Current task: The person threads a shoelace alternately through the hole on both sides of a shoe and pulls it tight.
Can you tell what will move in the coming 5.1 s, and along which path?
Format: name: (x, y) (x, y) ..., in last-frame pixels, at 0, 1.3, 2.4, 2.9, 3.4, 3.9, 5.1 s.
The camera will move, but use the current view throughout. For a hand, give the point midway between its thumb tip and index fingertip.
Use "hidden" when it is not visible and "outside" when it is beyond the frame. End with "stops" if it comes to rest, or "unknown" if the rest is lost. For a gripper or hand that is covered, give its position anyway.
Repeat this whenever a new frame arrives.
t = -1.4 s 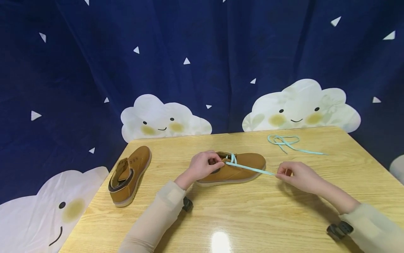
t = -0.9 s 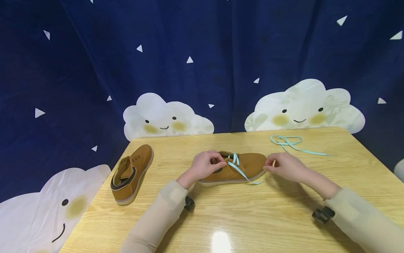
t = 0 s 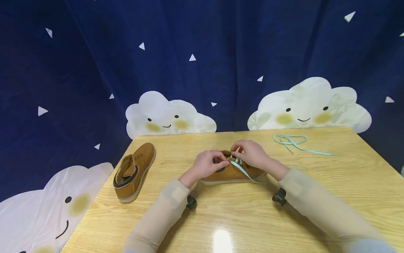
left hand: (229, 164) (205, 156) (179, 146) (191, 136) (214, 149) (225, 159) (227, 156)

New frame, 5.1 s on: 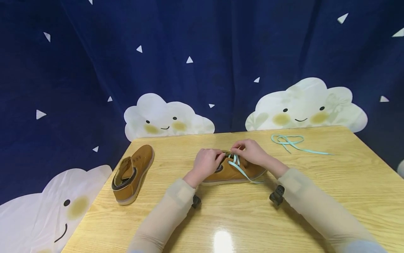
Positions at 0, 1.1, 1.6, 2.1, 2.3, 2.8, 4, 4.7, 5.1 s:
left hand: (225, 156) (226, 156) (224, 150) (224, 153) (224, 153) (225, 154) (221, 150) (212, 165) (210, 160)
right hand: (233, 150) (230, 149) (243, 143) (262, 134) (272, 130) (283, 128) (265, 147) (256, 163) (256, 161)

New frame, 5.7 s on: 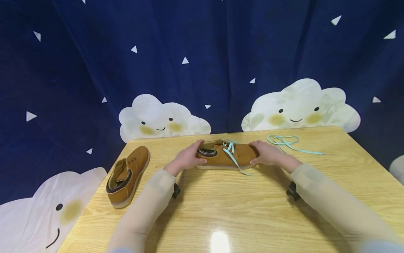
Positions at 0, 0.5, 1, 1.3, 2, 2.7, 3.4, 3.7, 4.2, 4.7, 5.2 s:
brown leather shoe: (129, 176) (129, 176) (129, 176) (129, 176) (129, 176) (131, 174) (133, 173) (136, 172) (144, 168) (159, 164) (175, 169)
left hand: (207, 150) (208, 146) (202, 148) (191, 155) (142, 162) (131, 164) (128, 172) (129, 173) (136, 172) (150, 170) (165, 174)
right hand: (251, 153) (250, 149) (251, 149) (253, 146) (242, 146) (227, 148) (217, 154) (210, 154) (203, 150) (194, 148) (193, 155)

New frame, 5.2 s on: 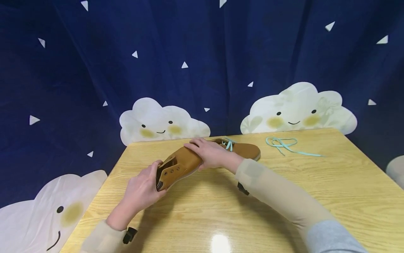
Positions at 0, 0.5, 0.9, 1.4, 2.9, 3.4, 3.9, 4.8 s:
brown leather shoe: (175, 170) (186, 167) (201, 166) (219, 170) (230, 177) stops
left hand: (165, 175) (176, 172) (189, 169) (208, 172) (225, 174) stops
right hand: (192, 157) (206, 157) (221, 159) (241, 167) (253, 176) (255, 178) (255, 177) (300, 150)

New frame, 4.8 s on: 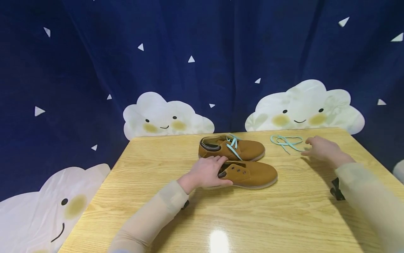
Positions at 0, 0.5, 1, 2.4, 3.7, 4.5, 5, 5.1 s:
light blue shoelace: (288, 143) (288, 143) (287, 144) (288, 144) (297, 159) (287, 169) stops
left hand: (232, 171) (232, 171) (232, 171) (234, 167) (240, 169) stops

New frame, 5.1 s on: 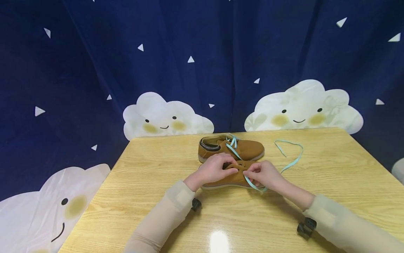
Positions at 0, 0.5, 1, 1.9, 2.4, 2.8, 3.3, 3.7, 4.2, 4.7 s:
light blue shoelace: (285, 169) (286, 168) (286, 167) (286, 167) (286, 168) (285, 167) (256, 186) (248, 180) (246, 177) (245, 176)
left hand: (239, 170) (240, 169) (241, 165) (245, 166) (243, 169) (242, 165) (229, 142) (211, 131) (191, 124) (182, 122)

